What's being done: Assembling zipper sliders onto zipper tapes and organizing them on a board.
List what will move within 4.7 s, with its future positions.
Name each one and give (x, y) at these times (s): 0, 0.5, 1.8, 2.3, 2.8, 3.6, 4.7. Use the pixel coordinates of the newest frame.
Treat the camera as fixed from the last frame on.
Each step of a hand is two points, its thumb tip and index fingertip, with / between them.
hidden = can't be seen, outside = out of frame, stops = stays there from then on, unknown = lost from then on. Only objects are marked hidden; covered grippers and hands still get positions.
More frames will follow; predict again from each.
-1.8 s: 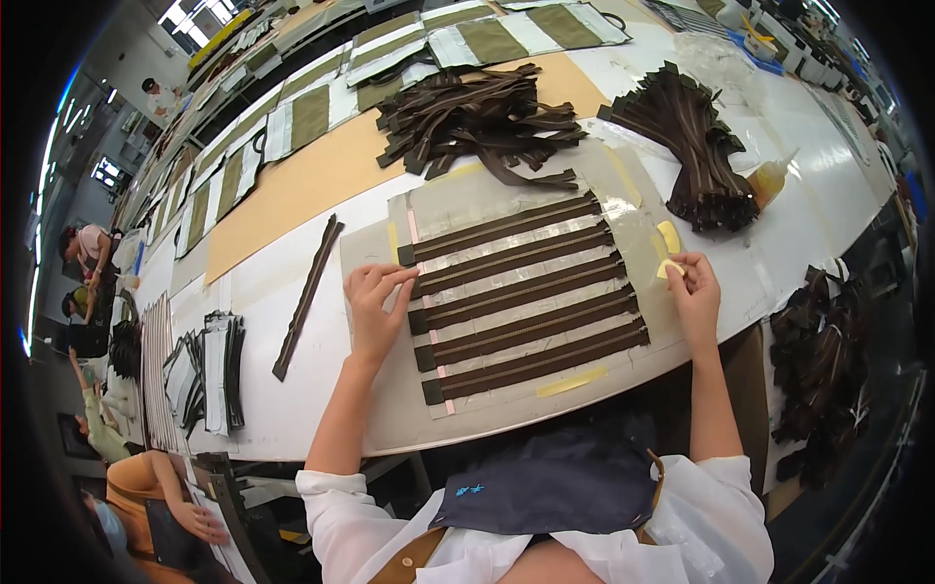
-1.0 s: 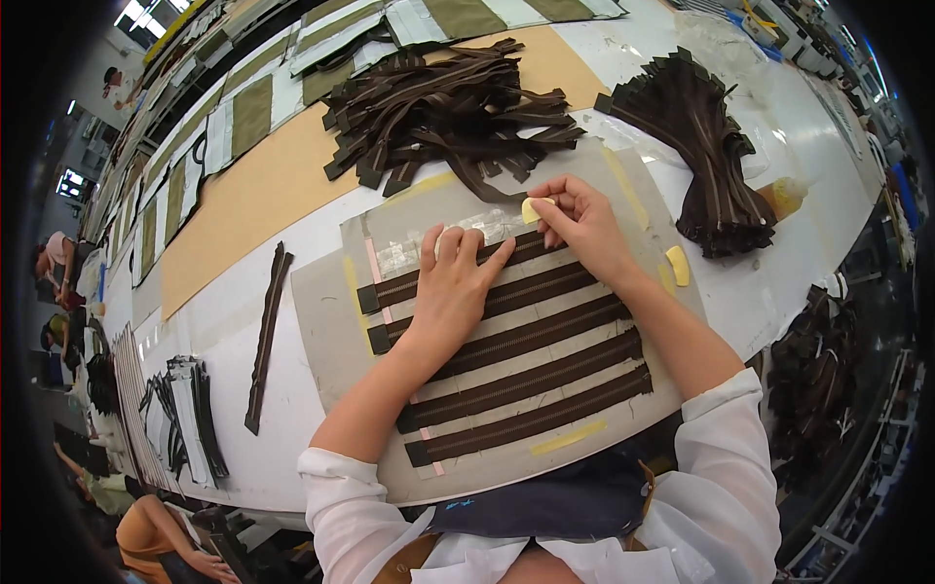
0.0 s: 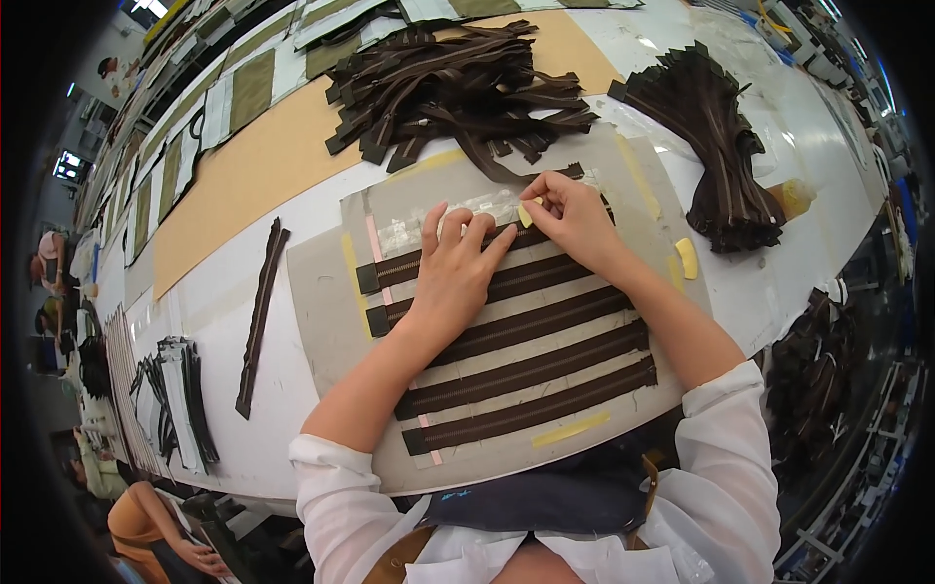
yellow tailor's chalk: (527, 213) (528, 211) (530, 203) (538, 216) (532, 213) (542, 217) (541, 239)
left hand: (481, 255)/(507, 230) (487, 253)/(508, 230) (492, 252)/(510, 231) (485, 252)/(514, 229) (493, 251)/(511, 231) (485, 253)/(514, 231) (493, 261)/(516, 248)
right hand: (527, 203)/(530, 200) (528, 202)/(532, 202) (529, 196)/(535, 195) (536, 209)/(542, 210) (530, 204)/(537, 203) (544, 204)/(549, 205) (537, 226)/(541, 228)

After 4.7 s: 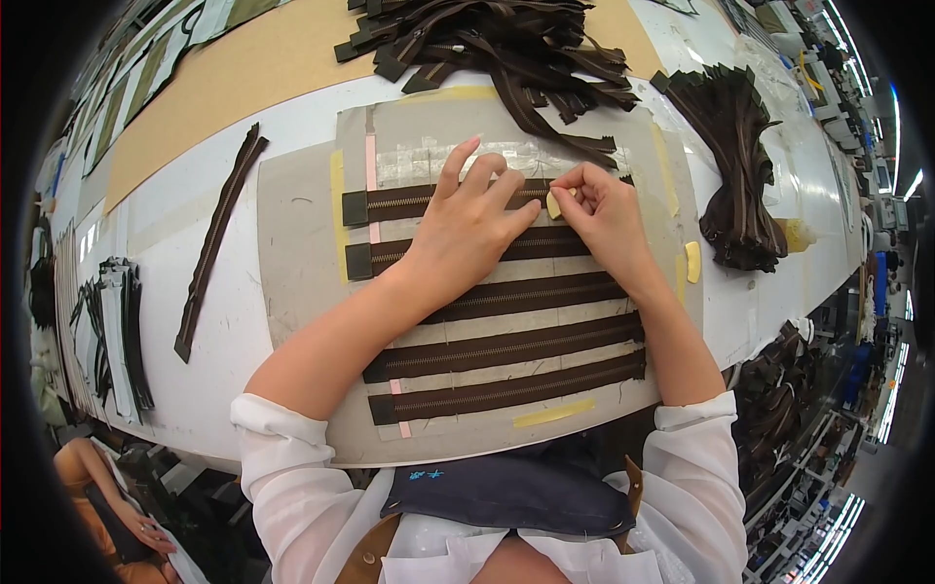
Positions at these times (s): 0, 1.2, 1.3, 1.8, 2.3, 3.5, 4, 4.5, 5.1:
yellow tailor's chalk: (557, 204) (559, 219) (560, 220) (556, 220) (569, 210) (565, 252) (566, 244) (567, 241) (573, 239)
left hand: (503, 217)/(531, 208) (509, 224)/(532, 225) stops
right hand: (556, 190)/(559, 194) (561, 210)/(569, 213) (560, 210)/(569, 213) (558, 213)/(566, 213) (574, 197)/(579, 202) (565, 241)/(569, 246) (567, 238)/(578, 241) (568, 235)/(579, 240) (572, 239)/(576, 230)

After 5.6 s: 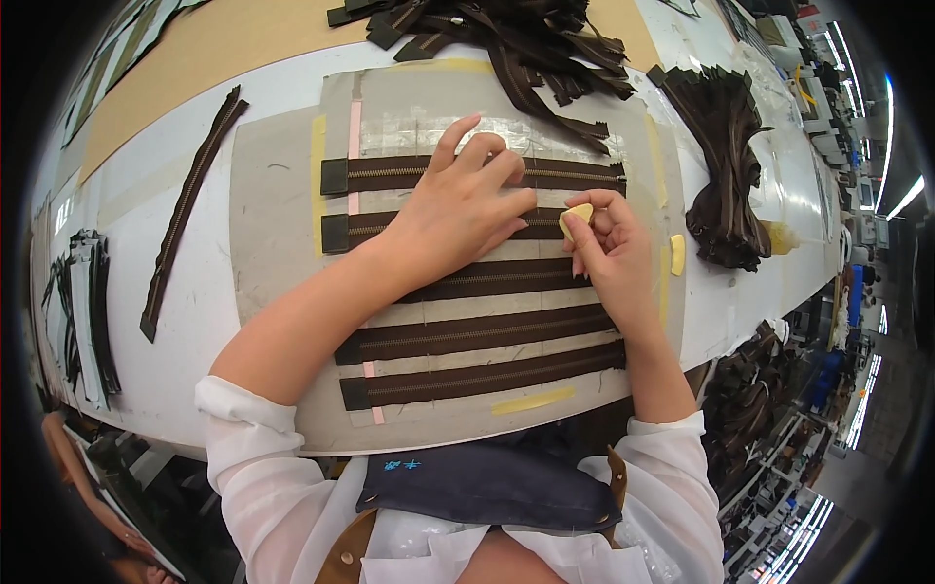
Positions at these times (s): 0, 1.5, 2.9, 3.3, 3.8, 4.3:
yellow tailor's chalk: (574, 218) (554, 227) (584, 216) (564, 238) (554, 249) (553, 250)
right hand: (567, 217)/(571, 203) (551, 223)/(564, 213) (585, 216)/(594, 208) (563, 233)/(568, 229) (549, 245)/(565, 245) (549, 245)/(567, 247)

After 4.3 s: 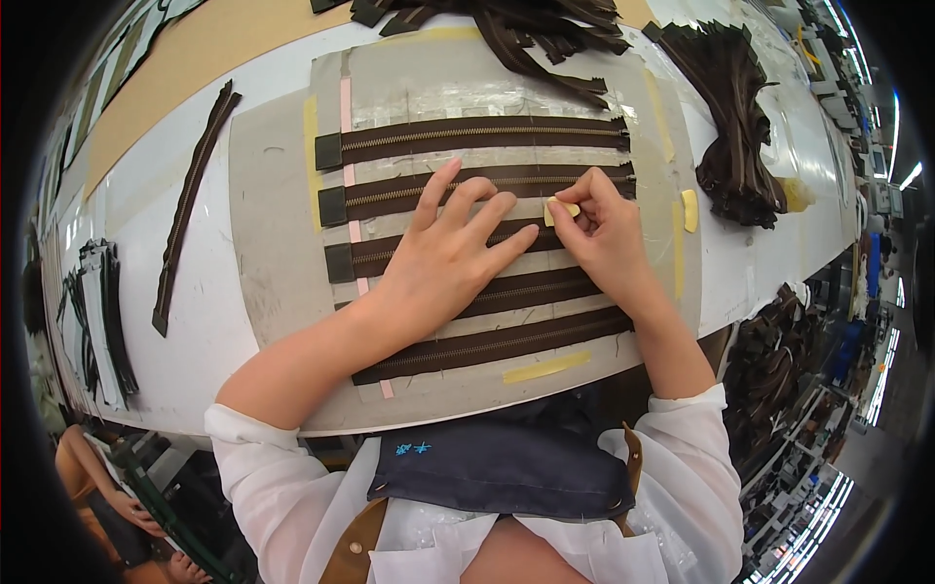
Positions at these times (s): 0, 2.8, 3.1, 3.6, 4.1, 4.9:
yellow tailor's chalk: (558, 210) (560, 246) (562, 248) (586, 239) (563, 264) (560, 261)
right hand: (554, 205)/(572, 206) (558, 234)/(564, 237) (560, 236)/(567, 238) (584, 224)/(593, 228) (565, 252)/(571, 257) (559, 251)/(572, 255)

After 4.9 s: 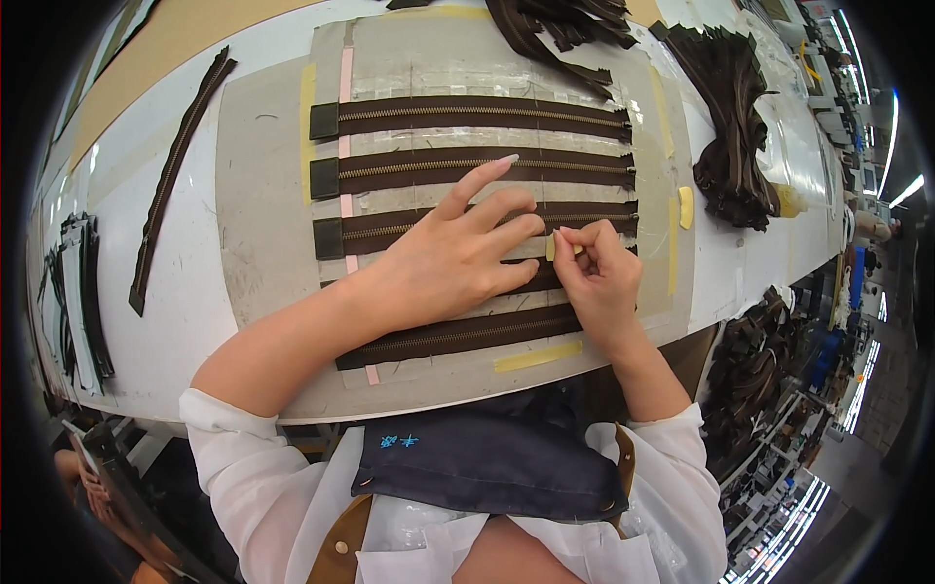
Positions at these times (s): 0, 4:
yellow tailor's chalk: (555, 248) (558, 306)
right hand: (555, 238)/(568, 243) (557, 297)/(570, 302)

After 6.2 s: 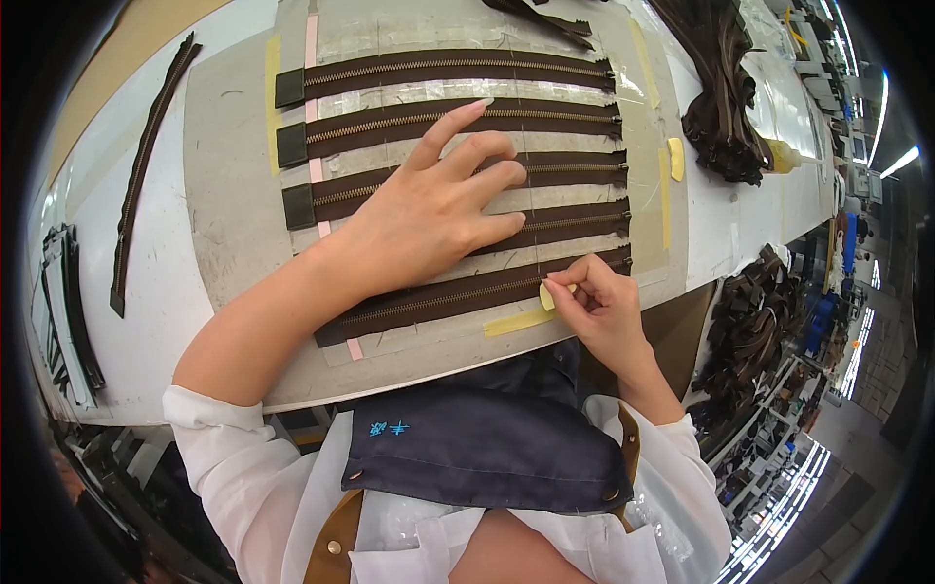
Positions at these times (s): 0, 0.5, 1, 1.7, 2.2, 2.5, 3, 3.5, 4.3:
yellow tailor's chalk: (551, 295) (596, 284) (665, 223) stops
dark brown zipper: (478, 292) (478, 292) (478, 292) (482, 362) (457, 264) (475, 270) (468, 264) (474, 280) (481, 282)
right hand: (548, 284)/(562, 288) (596, 274)/(602, 271) (633, 255)/(651, 246) (654, 421)/(650, 404) (614, 263)/(611, 244) (640, 275)/(636, 275) (605, 264)/(614, 236) (625, 272)/(628, 260) (633, 264)/(641, 245)

